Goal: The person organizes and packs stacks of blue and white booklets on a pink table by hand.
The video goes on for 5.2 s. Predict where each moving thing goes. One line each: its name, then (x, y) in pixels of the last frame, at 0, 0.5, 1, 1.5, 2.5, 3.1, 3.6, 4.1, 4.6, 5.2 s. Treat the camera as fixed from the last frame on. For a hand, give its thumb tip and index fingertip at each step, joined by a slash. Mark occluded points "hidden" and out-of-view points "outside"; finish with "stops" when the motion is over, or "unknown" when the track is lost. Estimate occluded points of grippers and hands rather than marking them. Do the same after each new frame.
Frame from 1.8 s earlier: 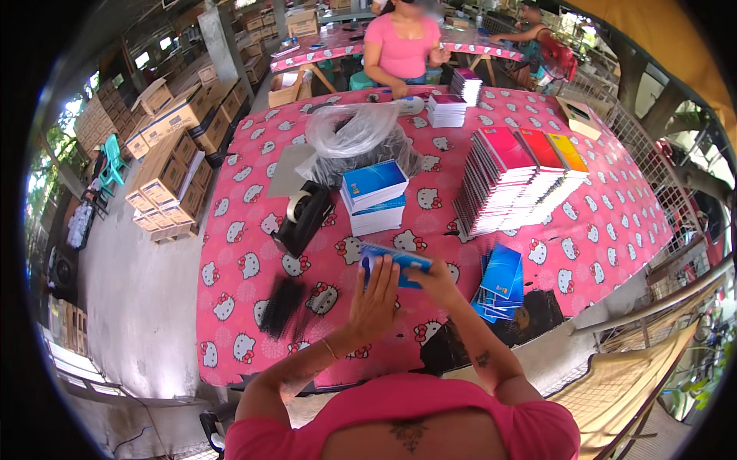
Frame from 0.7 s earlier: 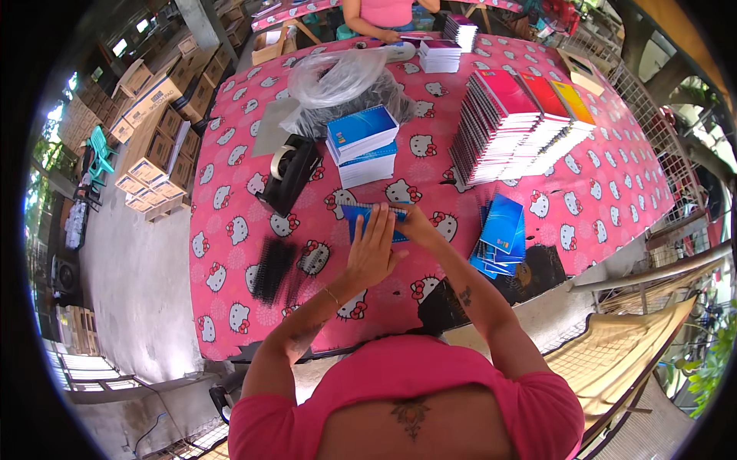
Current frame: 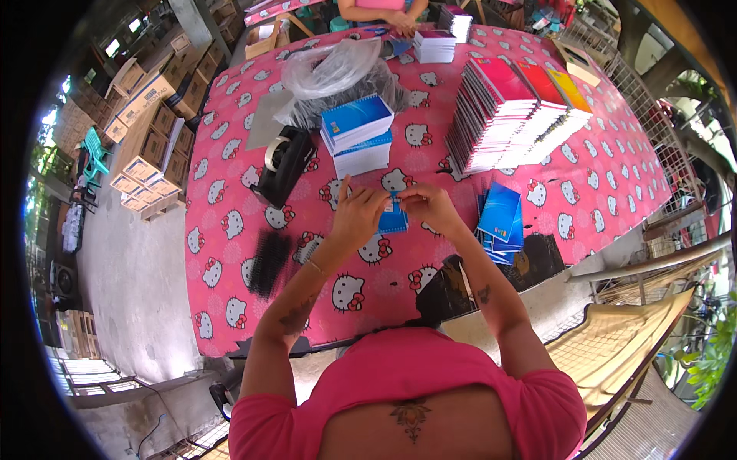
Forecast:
blue spiral notebook: (380, 215) (378, 214) (385, 184) (502, 208) stops
blue spiral notebook: hidden hidden (388, 214) (380, 208) (376, 208) (375, 208) (374, 207) (374, 207) (386, 202) (389, 214)
left hand: (385, 201)/(386, 195) (388, 210)/(385, 204) (387, 191)/(388, 186) (375, 222)/(380, 211) (309, 251)/(303, 246) (332, 210)/(330, 202) (330, 208)/(330, 204) (346, 211)/(344, 194) (377, 218)/(351, 178) (400, 235)/(374, 190)
right hand: (404, 206)/(401, 195) (407, 208)/(406, 205) (403, 209)/(407, 195) (507, 210)/(532, 190) (383, 211)/(378, 199) (383, 208)/(378, 198) (384, 207)/(378, 198) (384, 210)/(379, 201) (389, 208)/(385, 196) (395, 214)/(397, 198)

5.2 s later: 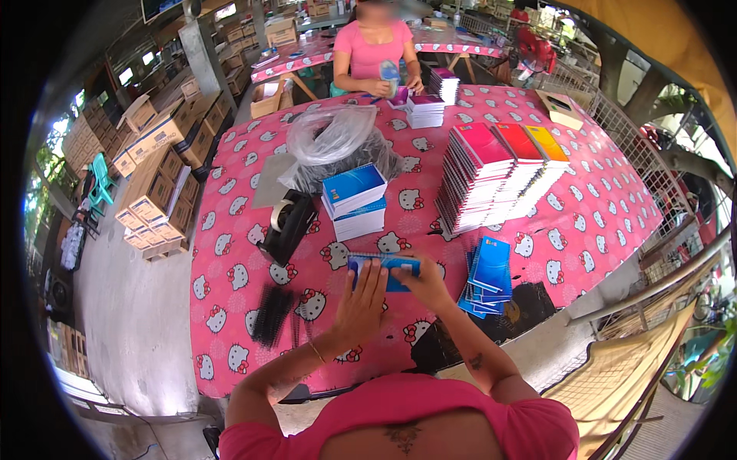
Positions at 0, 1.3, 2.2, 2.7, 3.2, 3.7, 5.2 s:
blue spiral notebook: (383, 273) (375, 266) (387, 278) (493, 260) stops
left hand: (394, 292)/(370, 251) (387, 273)/(382, 252) (402, 278)/(402, 268) (371, 286)/(378, 275) (363, 268)/(365, 246) (338, 277)/(334, 266) (374, 275)/(348, 240)
right hand: (389, 273)/(391, 258) (378, 266)/(374, 257) (412, 267)/(414, 261) (480, 284)/(492, 255) (388, 268)/(389, 247) (386, 271)/(381, 260) (385, 264)/(381, 252)

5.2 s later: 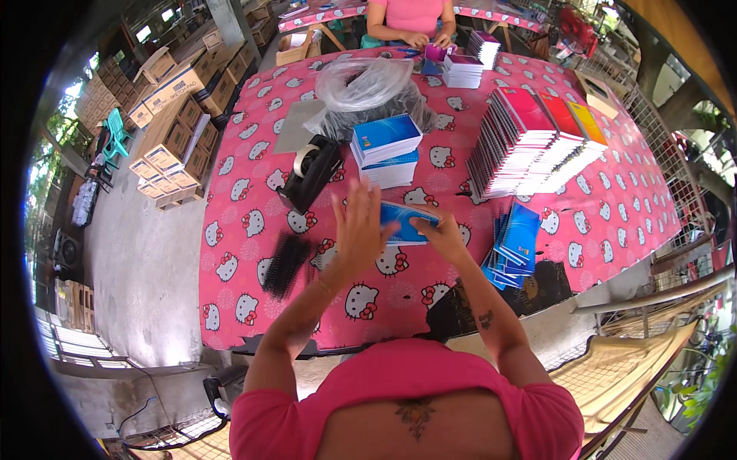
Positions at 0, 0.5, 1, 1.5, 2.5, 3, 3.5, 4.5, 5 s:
blue spiral notebook: (407, 220) (409, 224) (399, 220) (396, 219) (391, 226) (397, 224) (400, 226) (420, 251) (478, 220)
left hand: (399, 231)/(375, 191) (409, 239)/(388, 196) (406, 237)/(392, 205) (397, 222)/(387, 196) (418, 249)/(402, 211) (410, 226)/(412, 210) (404, 229)/(409, 217) (431, 258)/(434, 249) (433, 230)/(434, 217)
right hand: (411, 220)/(408, 207) (414, 219)/(408, 205) (403, 226)/(400, 209) (401, 225)/(396, 215) (400, 230)/(395, 216) (401, 233)/(397, 222) (421, 227)/(419, 221) (442, 252)/(448, 245) (488, 231)/(495, 215)

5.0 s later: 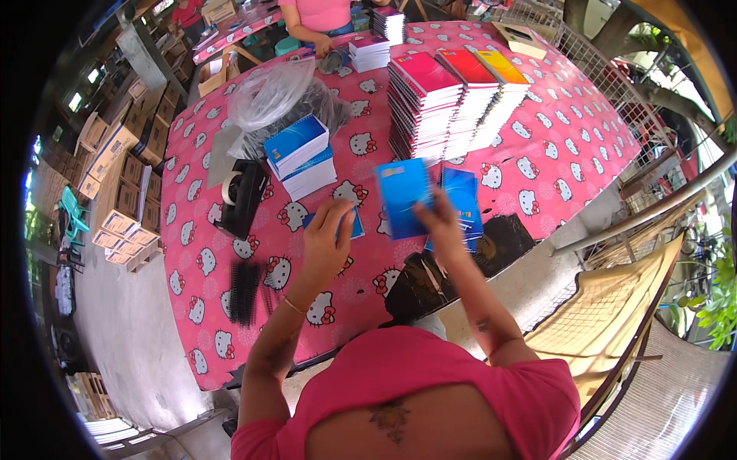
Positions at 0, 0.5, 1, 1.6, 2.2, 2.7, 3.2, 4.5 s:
blue spiral notebook: (405, 198) (462, 191) stops
left hand: (359, 221)/(357, 208) (328, 230)/(333, 213) (273, 286)/(265, 282) (296, 231)/(294, 223) (296, 223)/(295, 217) (320, 223)/(298, 195) (312, 220)/(293, 192) (339, 227)/(303, 198)
right hand: (417, 206)/(423, 187) (380, 221)/(382, 184) (344, 221)/(339, 211) (345, 221)/(334, 212) (346, 221)/(334, 212) (345, 216)/(338, 203) (341, 216)/(332, 202) (340, 231)/(329, 218)

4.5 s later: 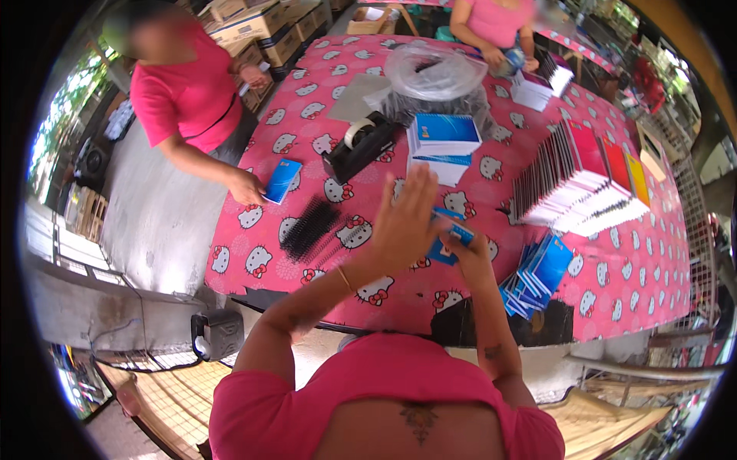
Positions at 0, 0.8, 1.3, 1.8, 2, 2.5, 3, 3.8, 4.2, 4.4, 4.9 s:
blue spiral notebook: (443, 231) (436, 224) (432, 204) (427, 248) (421, 257) stops
blue spiral notebook: hidden hidden (431, 226) (423, 267) stops
left hand: (450, 234)/(435, 189) (443, 268)/(436, 224) (423, 206)/(426, 194) (414, 251)/(413, 241) (417, 260)/(414, 246) (439, 276)/(432, 235) (436, 268)/(434, 235) (426, 263)/(431, 237) (441, 265)/(444, 228) (427, 264)/(431, 243) (424, 262)/(428, 250)
right hand: (446, 236)/(441, 219) (448, 227)/(444, 208) (437, 211)/(434, 200) (430, 258)/(424, 244) (426, 263)/(421, 248) (430, 263)/(427, 248) (426, 261)/(424, 246) (423, 263)/(421, 250) (424, 264)/(421, 248) (424, 263)/(421, 247) (430, 263)/(432, 252)

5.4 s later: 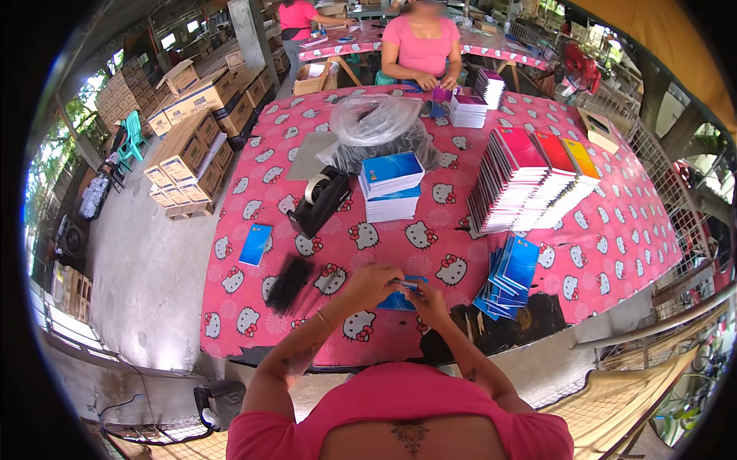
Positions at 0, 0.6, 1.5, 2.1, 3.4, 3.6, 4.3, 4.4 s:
blue spiral notebook: (397, 285) (392, 280) (393, 285) (400, 290) (423, 289) (420, 290) (409, 290) (411, 287)
left hand: (401, 288)/(400, 280) (415, 309)/(403, 272) (407, 287)/(404, 267) (400, 281)/(400, 276) (431, 286)/(441, 270) (433, 288)/(439, 273) (429, 278)/(428, 270) (429, 276)/(428, 268)
right hand: (406, 293)/(406, 284) (407, 291)/(407, 284) (404, 288)/(406, 283) (417, 286)/(413, 279) (450, 286)/(454, 270) (450, 284)/(453, 272) (441, 283)/(444, 275) (441, 282)/(444, 274)

